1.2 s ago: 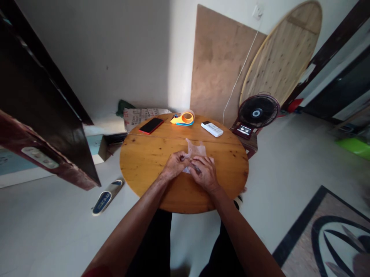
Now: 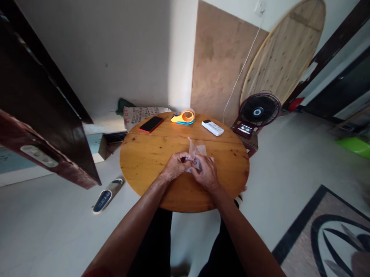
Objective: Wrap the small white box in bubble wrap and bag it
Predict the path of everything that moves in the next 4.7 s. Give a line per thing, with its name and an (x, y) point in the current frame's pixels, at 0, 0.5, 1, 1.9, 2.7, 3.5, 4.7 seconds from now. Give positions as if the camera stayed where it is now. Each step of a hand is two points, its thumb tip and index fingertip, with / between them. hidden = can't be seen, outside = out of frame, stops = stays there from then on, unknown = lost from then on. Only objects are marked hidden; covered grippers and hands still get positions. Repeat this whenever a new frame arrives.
left hand: (195, 163)/(192, 162) (196, 163)/(193, 162) (193, 165)/(196, 164) (192, 166)/(196, 166) stops
right hand: (192, 166)/(192, 158) (193, 167)/(192, 158) (195, 168)/(193, 157) (196, 166)/(196, 157) (198, 163)/(198, 153) (200, 160)/(196, 155) (199, 160)/(194, 155)

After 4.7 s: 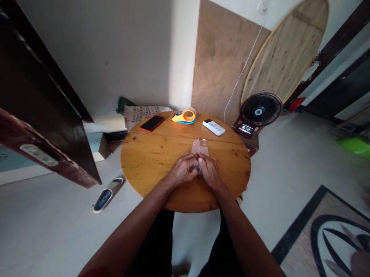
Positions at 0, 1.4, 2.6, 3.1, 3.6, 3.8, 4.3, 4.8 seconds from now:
pinkish bubble wrap sheet: (199, 152) (200, 155) (205, 160) stops
right hand: (201, 160)/(196, 155) (209, 157)/(204, 153) (235, 184)/(230, 181) (214, 170)/(215, 173) (221, 164)/(219, 163) (217, 166)/(216, 163) (217, 168)/(213, 161) (211, 167)/(213, 171)

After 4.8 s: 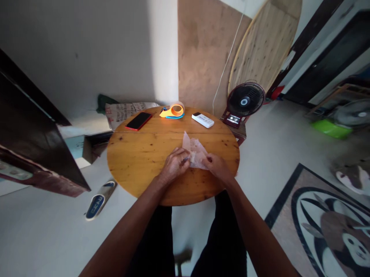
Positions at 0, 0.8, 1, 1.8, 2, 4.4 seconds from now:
pinkish bubble wrap sheet: (195, 152) (195, 152) (195, 151) (190, 149) stops
right hand: (203, 159)/(205, 163) (204, 156)/(205, 152) (201, 152)/(202, 147) (195, 155)/(198, 141) (193, 158)/(196, 143) (184, 134)/(187, 140)

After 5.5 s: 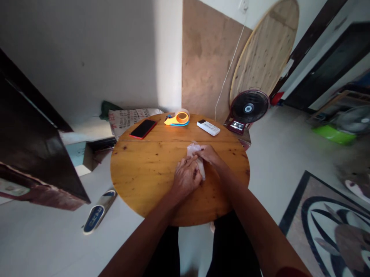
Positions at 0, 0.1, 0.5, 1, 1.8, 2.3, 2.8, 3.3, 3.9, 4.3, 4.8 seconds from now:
pinkish bubble wrap sheet: (196, 158) (196, 157) (197, 156) (195, 161) (194, 170) (197, 170) stops
left hand: (197, 172)/(199, 171) (197, 171)/(199, 171) (196, 170)/(197, 171) (193, 168)/(192, 167) (191, 171)/(192, 167) (200, 174)/(198, 162) (203, 175)/(200, 161) (204, 177)/(200, 163) (204, 177)/(199, 163) (204, 176)/(201, 161) (201, 176)/(198, 164)
right hand: (194, 154)/(195, 154) (195, 154)/(195, 154) (197, 151)/(195, 148) (196, 157)/(198, 157) (196, 176)/(193, 167) (203, 169)/(200, 166) (204, 166)/(198, 164) (210, 158)/(206, 159) (205, 156)/(204, 160) (203, 160)/(201, 163) (205, 169)/(200, 166)

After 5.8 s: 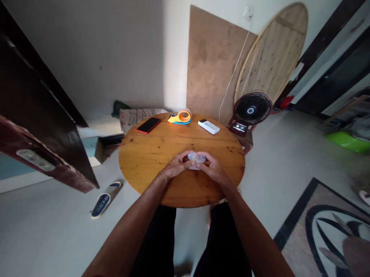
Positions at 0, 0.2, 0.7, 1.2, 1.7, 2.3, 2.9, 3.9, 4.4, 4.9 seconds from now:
left hand: (196, 163)/(195, 154) (196, 159)/(196, 152) (195, 152)/(196, 152) (192, 153)/(192, 145) (192, 153)/(193, 149) (193, 154)/(194, 150) (192, 154)/(193, 150) (193, 155)/(196, 152) (192, 156)/(196, 152) (192, 155)/(194, 150)
right hand: (198, 165)/(197, 155) (197, 162)/(195, 154) (198, 156)/(194, 151) (197, 151)/(193, 149) (201, 149)/(201, 142) (199, 152)/(199, 144) (203, 150)/(202, 145) (202, 151)/(200, 150) (201, 144)/(196, 147) (200, 144)/(195, 147)

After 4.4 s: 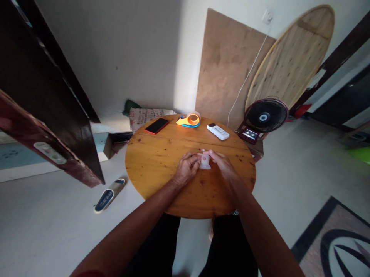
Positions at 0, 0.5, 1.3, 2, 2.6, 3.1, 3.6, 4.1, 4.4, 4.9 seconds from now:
pinkish bubble wrap sheet: (205, 160) (204, 161) (202, 154) (203, 149) (200, 155) (203, 163) (203, 158) (197, 159) stops
left hand: (199, 162)/(203, 158) (199, 161)/(202, 156) (189, 151)/(185, 143) (205, 166)/(205, 157) (195, 159)/(194, 153) (182, 154)/(183, 150) unknown
right hand: (210, 151)/(205, 153) (208, 150)/(203, 152) (218, 124)/(209, 126) (206, 155)/(212, 145) (211, 160)/(209, 156) (222, 160)/(221, 164) (219, 163)/(217, 173) (198, 152)/(194, 157) (209, 150)/(206, 152) (212, 155)/(212, 155)

